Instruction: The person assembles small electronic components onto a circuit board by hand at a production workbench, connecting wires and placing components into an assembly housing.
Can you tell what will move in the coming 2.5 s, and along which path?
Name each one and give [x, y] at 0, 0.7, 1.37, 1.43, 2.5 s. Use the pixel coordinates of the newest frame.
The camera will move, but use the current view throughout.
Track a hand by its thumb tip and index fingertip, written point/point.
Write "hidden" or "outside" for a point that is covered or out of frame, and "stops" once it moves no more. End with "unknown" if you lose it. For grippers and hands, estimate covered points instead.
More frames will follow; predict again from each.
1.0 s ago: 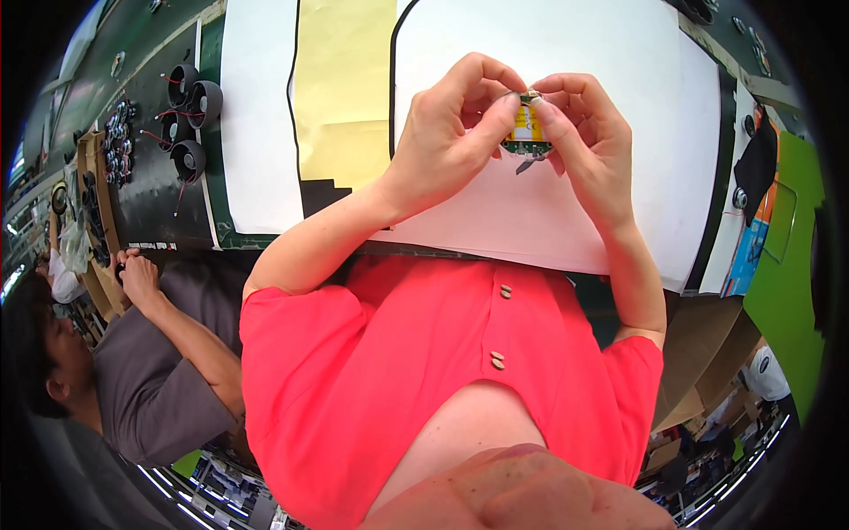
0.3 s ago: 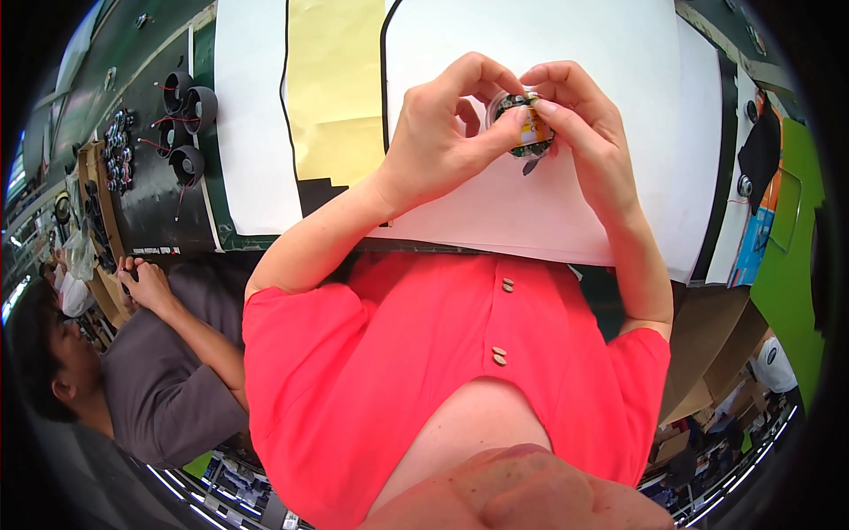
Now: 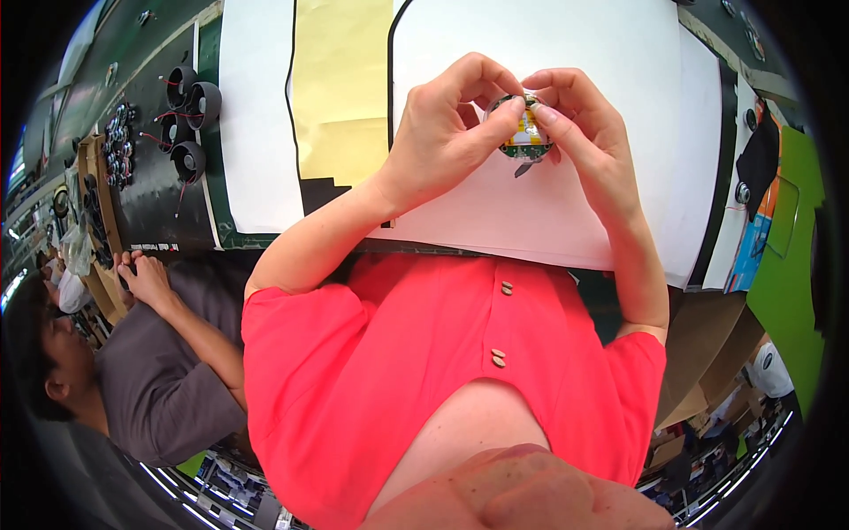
round circuit board assembly with yellow battery: [524, 129] [519, 134] [519, 140] [518, 138] [504, 43]
left hand: [519, 107]/[513, 96] [513, 111]/[512, 101] [514, 118]/[515, 103] [513, 117]/[514, 103] [493, 18]/[499, 4]
right hand: [542, 107]/[527, 90] [544, 115]/[524, 92] [546, 120]/[518, 94] [545, 120]/[517, 94] [537, 60]/[520, 38]

